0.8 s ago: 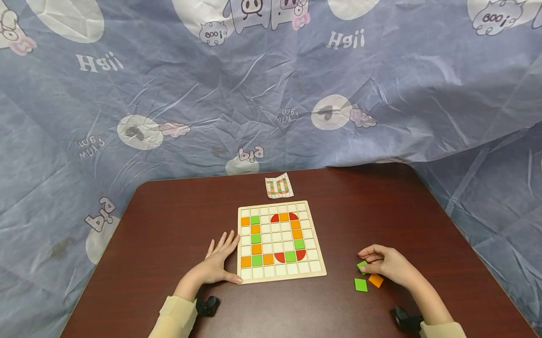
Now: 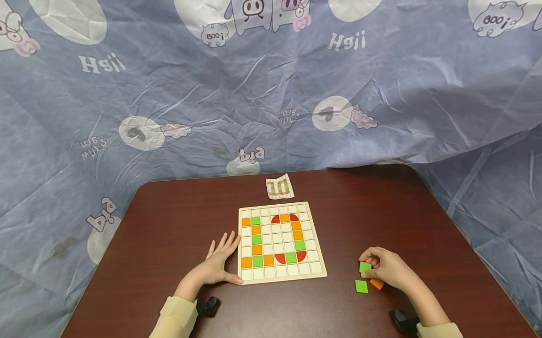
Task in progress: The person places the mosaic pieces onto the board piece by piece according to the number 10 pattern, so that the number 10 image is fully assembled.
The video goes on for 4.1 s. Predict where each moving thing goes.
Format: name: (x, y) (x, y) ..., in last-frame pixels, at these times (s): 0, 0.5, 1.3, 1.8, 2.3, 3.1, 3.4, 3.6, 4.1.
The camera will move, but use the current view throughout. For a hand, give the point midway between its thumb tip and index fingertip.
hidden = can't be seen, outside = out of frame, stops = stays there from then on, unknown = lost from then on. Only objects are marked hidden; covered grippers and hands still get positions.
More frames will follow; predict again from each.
green square mosaic tile: (365, 268) (360, 265) (313, 239) (287, 237) (279, 243) (278, 247) stops
right hand: (367, 270) (362, 266) (318, 238) (293, 237) (284, 242) (282, 246) (286, 243) (294, 237) (328, 240)

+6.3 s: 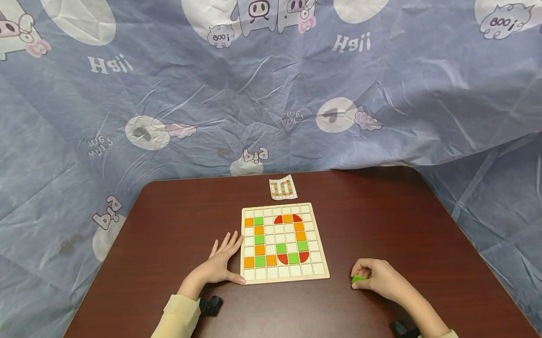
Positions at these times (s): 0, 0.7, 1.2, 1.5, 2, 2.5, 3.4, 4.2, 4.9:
green square mosaic tile: (358, 279) (329, 252) (300, 233) (290, 230) (281, 234) stops
right hand: (358, 284) (332, 256) (305, 233) (296, 228) (286, 232) (286, 236) (288, 235) (348, 244) (377, 274)

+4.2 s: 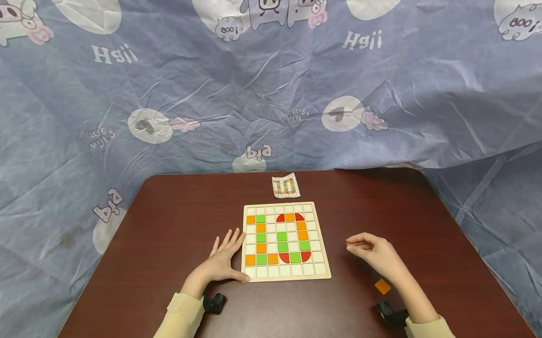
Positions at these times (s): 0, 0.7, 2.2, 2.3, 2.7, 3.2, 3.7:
orange square mosaic tile: (383, 286) (383, 286) (378, 277) (375, 275) (353, 257) (321, 233) (299, 222)
right hand: (353, 245) (380, 276) (377, 279) (374, 276) (357, 258) (327, 234) (305, 222)

